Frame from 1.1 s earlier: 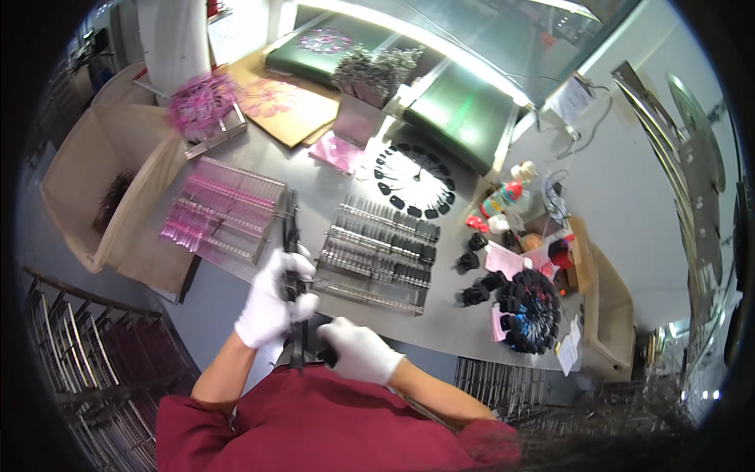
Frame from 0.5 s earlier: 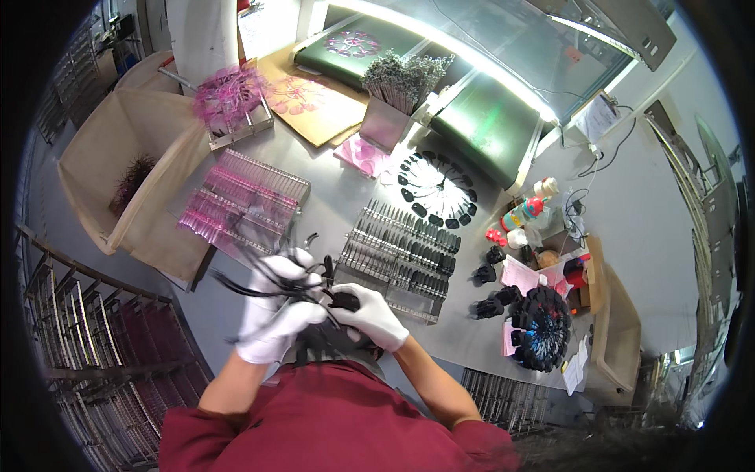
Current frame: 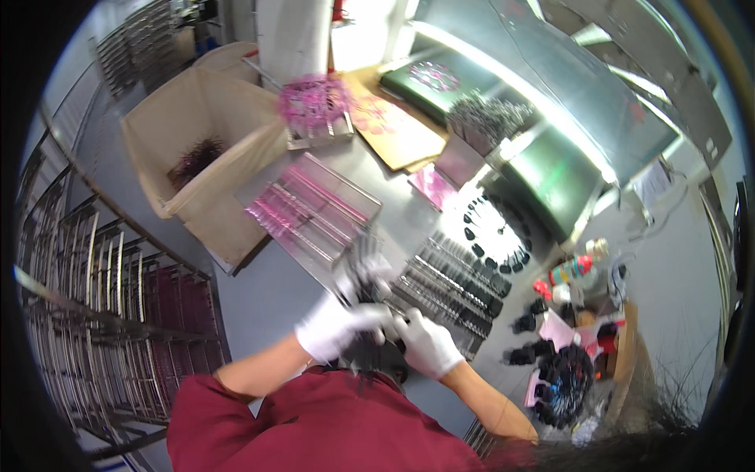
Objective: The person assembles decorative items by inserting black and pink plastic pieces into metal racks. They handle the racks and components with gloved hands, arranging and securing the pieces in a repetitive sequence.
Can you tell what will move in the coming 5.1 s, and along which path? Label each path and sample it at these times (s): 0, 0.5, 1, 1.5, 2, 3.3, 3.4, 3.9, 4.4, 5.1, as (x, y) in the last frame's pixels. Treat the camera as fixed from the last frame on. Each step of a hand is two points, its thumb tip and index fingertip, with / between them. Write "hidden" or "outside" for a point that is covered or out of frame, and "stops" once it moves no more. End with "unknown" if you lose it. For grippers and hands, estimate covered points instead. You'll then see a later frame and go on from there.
black plastic runner with thin spokes: (367, 289) (167, 145) hidden hidden hidden hidden hidden hidden hidden hidden
small stack of black plastic pieces: (400, 330) (401, 353) (410, 372) (398, 353) (401, 304) (452, 348) (441, 355) (465, 339) (457, 350) (467, 356)
left hand: (371, 298)/(367, 250) (371, 303)/(378, 270) (405, 386)/(428, 361) (407, 368)/(414, 336) (347, 331)/(345, 323) (440, 357)/(441, 339) (453, 361)/(450, 331) (414, 334)/(427, 299) (425, 355)/(446, 333) (439, 362)/(459, 347)
right hand: (408, 338)/(404, 321) (395, 356)/(393, 324) (385, 388)/(402, 342) (393, 371)/(400, 341) (390, 306)/(391, 297) (434, 363)/(453, 336) (431, 372)/(450, 343) (464, 350)/(468, 337) (454, 360)/(468, 336) (461, 368)/(473, 348)

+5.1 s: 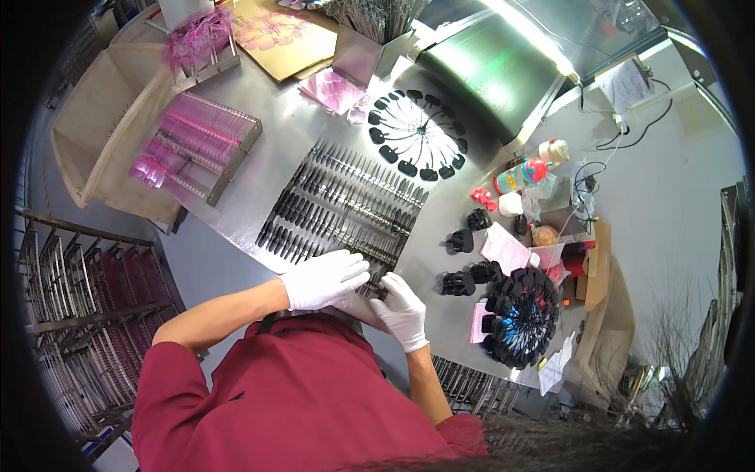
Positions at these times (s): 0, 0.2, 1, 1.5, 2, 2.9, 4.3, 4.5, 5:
metal rack of black pieces: (346, 216) (346, 216) (346, 216) (352, 219) (364, 216) (378, 216) (342, 220) (342, 221) (360, 209)
thin metal rod: hidden hidden (344, 15) outside (242, 175) (242, 211) hidden hidden hidden
left hand: (344, 297)/(365, 277) (341, 291)/(356, 267) (348, 20)/(346, 19) outside (207, 93)/(211, 97) (196, 177)/(200, 182) (267, 221)/(270, 220) (267, 243)/(270, 224) (282, 220)/(276, 215)
right hand: (374, 301)/(385, 277) (367, 300)/(377, 280) (370, 304)/(393, 278) (390, 295)/(390, 290) (420, 292)/(421, 296) (435, 284)/(436, 292) (473, 210)/(478, 211) (483, 199)/(487, 202) (474, 195)/(477, 195)

